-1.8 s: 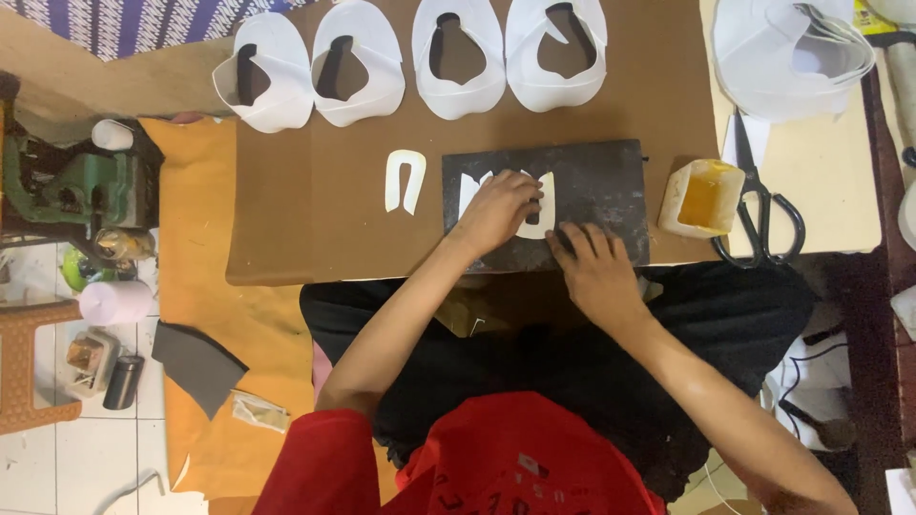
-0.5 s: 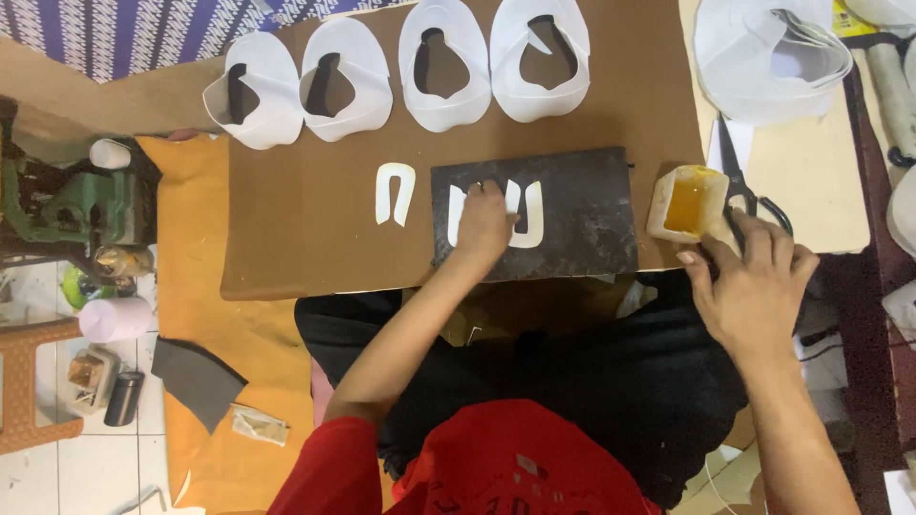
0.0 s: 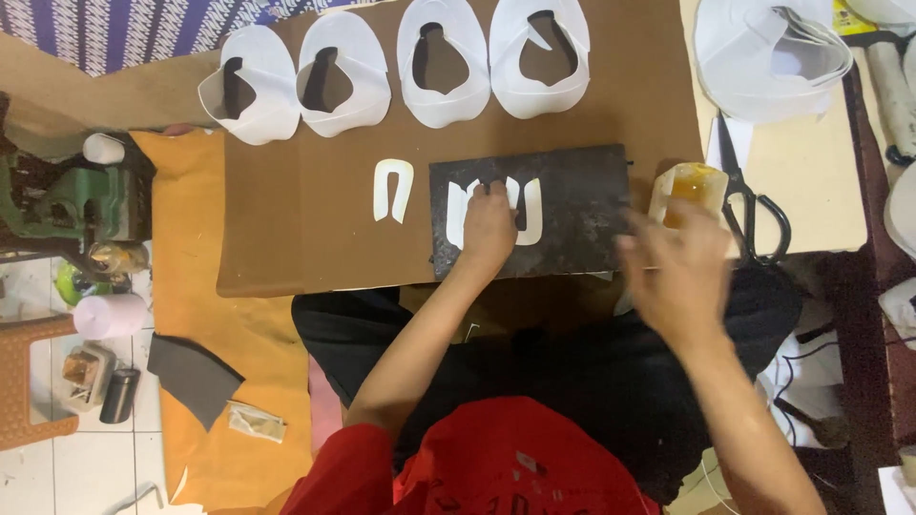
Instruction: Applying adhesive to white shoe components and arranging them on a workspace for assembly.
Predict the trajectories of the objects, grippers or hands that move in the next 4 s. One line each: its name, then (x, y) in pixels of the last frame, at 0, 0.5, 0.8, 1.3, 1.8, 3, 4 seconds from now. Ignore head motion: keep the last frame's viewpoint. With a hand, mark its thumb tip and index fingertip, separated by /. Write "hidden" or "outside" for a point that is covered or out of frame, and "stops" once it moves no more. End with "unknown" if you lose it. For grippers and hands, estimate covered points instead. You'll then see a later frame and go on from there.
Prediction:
white U-shaped shoe piece: (531, 220) (537, 217) (535, 220) (511, 213) (533, 203) stops
left hand: (512, 214)/(500, 194) (519, 212)/(505, 197) (518, 214)/(504, 201) (512, 183)/(512, 190) (521, 198)/(513, 205) (526, 213)/(498, 185) (528, 213)/(499, 186)
right hand: (627, 238)/(631, 214) (557, 197)/(541, 176) (614, 168)/(635, 120) (636, 200)/(671, 151) (620, 216)/(638, 170) (564, 242)/(546, 223) (538, 261)/(530, 235)

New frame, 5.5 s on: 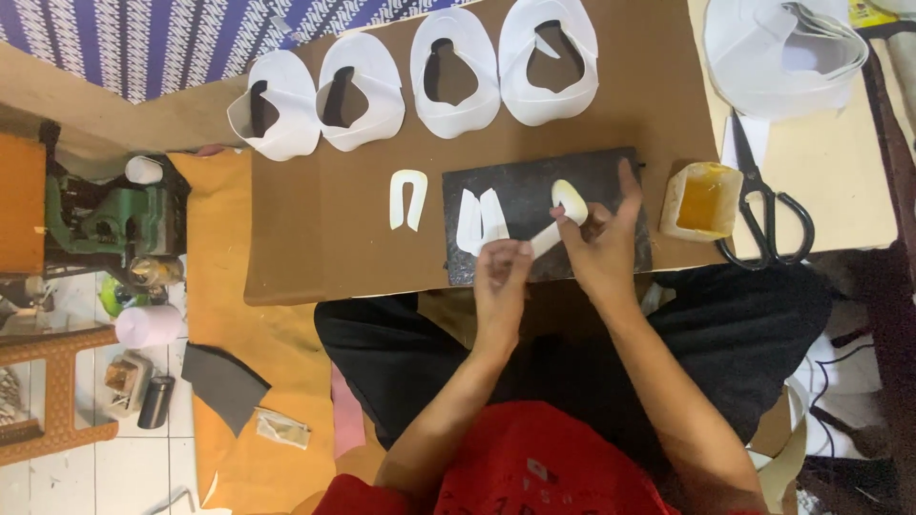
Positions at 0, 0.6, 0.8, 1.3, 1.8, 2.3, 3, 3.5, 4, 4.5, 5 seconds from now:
white U-shaped shoe piece: (563, 212) (543, 217) (546, 212) (541, 211) (535, 209) (541, 208) (542, 211) (543, 208) stops
left hand: (529, 247)/(518, 247) (502, 187)/(530, 201) (531, 190)/(529, 197) (524, 193)/(523, 191) (529, 207)/(514, 182) (538, 222)/(542, 210) (539, 229)/(542, 213) (534, 226)/(538, 210) stops
right hand: (560, 218)/(625, 166) (561, 224)/(588, 157) (573, 218)/(606, 149) (678, 221)/(712, 203) (690, 224)/(711, 220) (639, 243)/(656, 240) (581, 213)/(569, 210) (576, 237)/(552, 224) (564, 262)/(545, 253) (578, 204)/(561, 192) (561, 257)/(552, 246)

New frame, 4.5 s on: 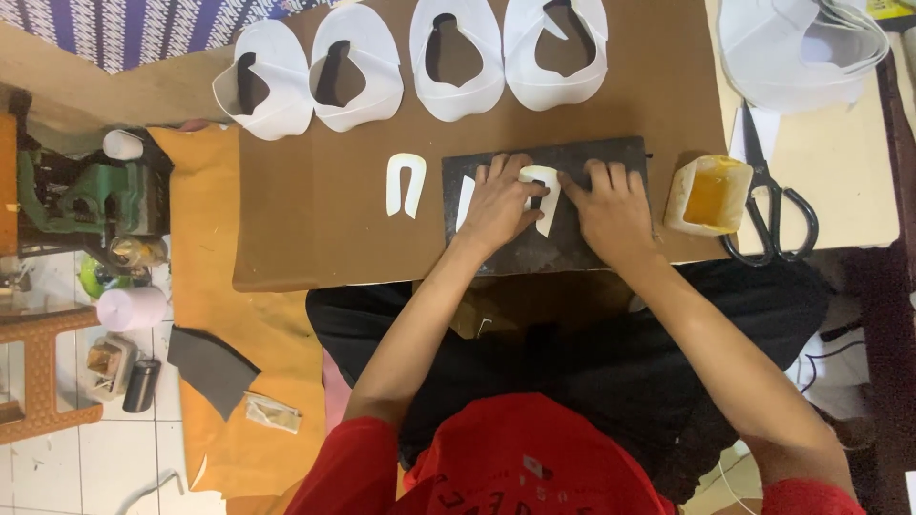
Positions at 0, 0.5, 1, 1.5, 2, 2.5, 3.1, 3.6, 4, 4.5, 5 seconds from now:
white U-shaped shoe piece: (545, 193) (549, 192) (541, 198) (537, 201) (449, 194) (402, 247) stops
white U-shaped shoe piece: (465, 200) (465, 200) (465, 200) (465, 200) (465, 200) (465, 200) (465, 200) (480, 218) (468, 213) (560, 170) (552, 211)
left hand: (533, 217)/(543, 196) (537, 212)/(541, 193) (538, 186)/(535, 156) (535, 190)/(539, 169) (454, 196)/(458, 170) (406, 238)/(402, 223) (463, 224)/(444, 228) (464, 227)/(448, 219) (459, 224)/(452, 219) (539, 174)/(542, 173) (529, 191)/(525, 174)
right hand: (582, 192)/(564, 179) (563, 247)/(554, 235) (586, 270)/(577, 242) (589, 298)/(590, 270) (582, 296)/(587, 267) (573, 293)/(578, 264) (675, 232)/(713, 206) (679, 207)/(702, 207) (701, 214)/(719, 211) (702, 230)/(735, 214) (704, 241)/(746, 219)

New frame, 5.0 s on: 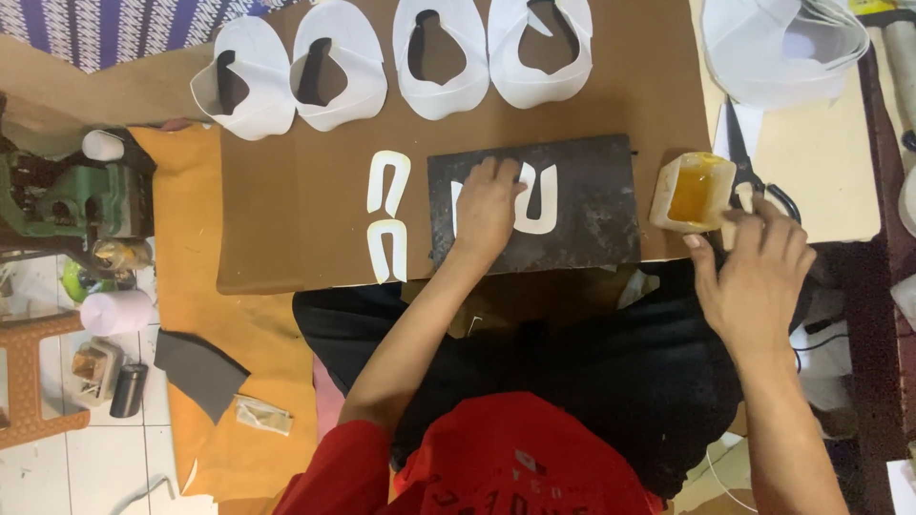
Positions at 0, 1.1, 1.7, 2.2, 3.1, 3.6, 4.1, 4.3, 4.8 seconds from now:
left hand: (518, 187)/(514, 171) (548, 221)/(552, 186) (544, 222)/(549, 190) (543, 221)/(550, 193) (546, 221)/(553, 196) (551, 179)/(551, 168) (556, 177)/(556, 158) stops
right hand: (692, 237)/(733, 215) (577, 182)/(559, 168) (580, 198)/(559, 184) (575, 236)/(561, 221) (584, 201)/(561, 175) (578, 236)/(565, 225) (583, 223)/(564, 201) (589, 197)/(565, 175) (588, 222)/(565, 195)

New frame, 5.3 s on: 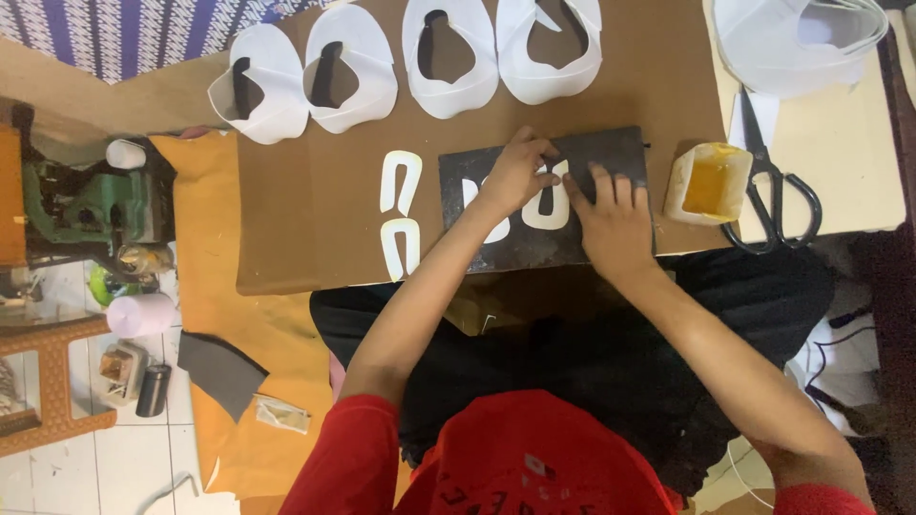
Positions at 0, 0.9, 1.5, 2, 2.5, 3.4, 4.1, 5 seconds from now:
white U-shaped shoe piece: (550, 205) (550, 206) (548, 206) (525, 198) (545, 196) (547, 187) (547, 189) (556, 194)
left hand: (559, 181)/(555, 157) (562, 179)/(560, 165) (547, 189)/(544, 180) (500, 183)/(491, 183) (516, 200)/(506, 180) (538, 214)/(550, 204) (536, 207)/(548, 209) (553, 186)/(559, 169)
right hand: (588, 199)/(564, 177) (572, 249)/(559, 235) (683, 199)/(715, 183) (698, 222)/(720, 213) (713, 234)/(741, 212) (595, 210)/(571, 193) (582, 220)/(570, 194) (587, 217)/(574, 190)

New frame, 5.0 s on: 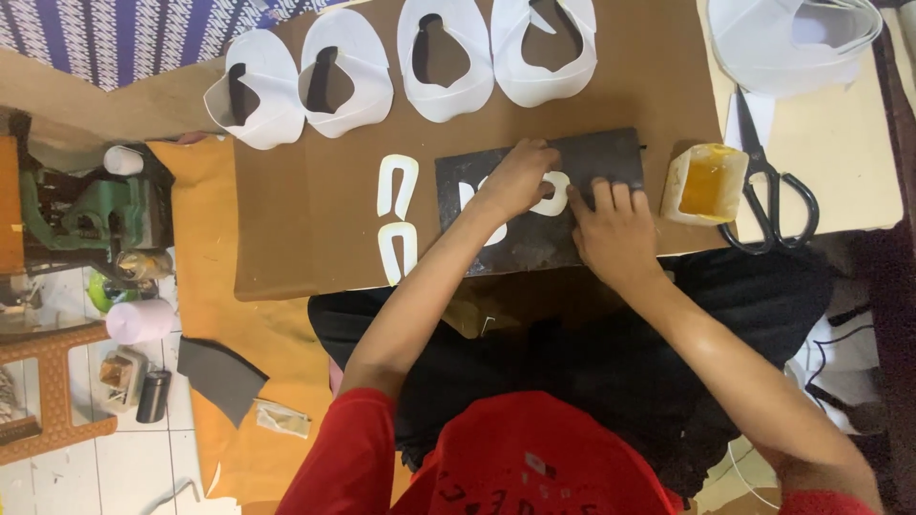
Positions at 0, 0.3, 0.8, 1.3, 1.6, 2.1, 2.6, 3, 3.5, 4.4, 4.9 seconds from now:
left hand: (549, 188)/(555, 171) (552, 186)/(556, 167) (550, 188)/(554, 172) (541, 198)/(553, 170) (542, 196)/(550, 179) (550, 191)/(555, 179) (533, 198)/(515, 150) (548, 224)/(548, 209) (550, 219)/(540, 217) (543, 210)/(545, 196) (545, 212)/(546, 196)
right hand: (584, 219)/(571, 192) (589, 205)/(567, 181) (594, 245)/(584, 204) (691, 203)/(710, 186) (708, 200)/(719, 189) (717, 227)/(735, 211) (713, 233)/(742, 214) (637, 219)/(645, 210) (580, 191)/(566, 152) (593, 191)/(561, 188) (593, 232)/(563, 223)

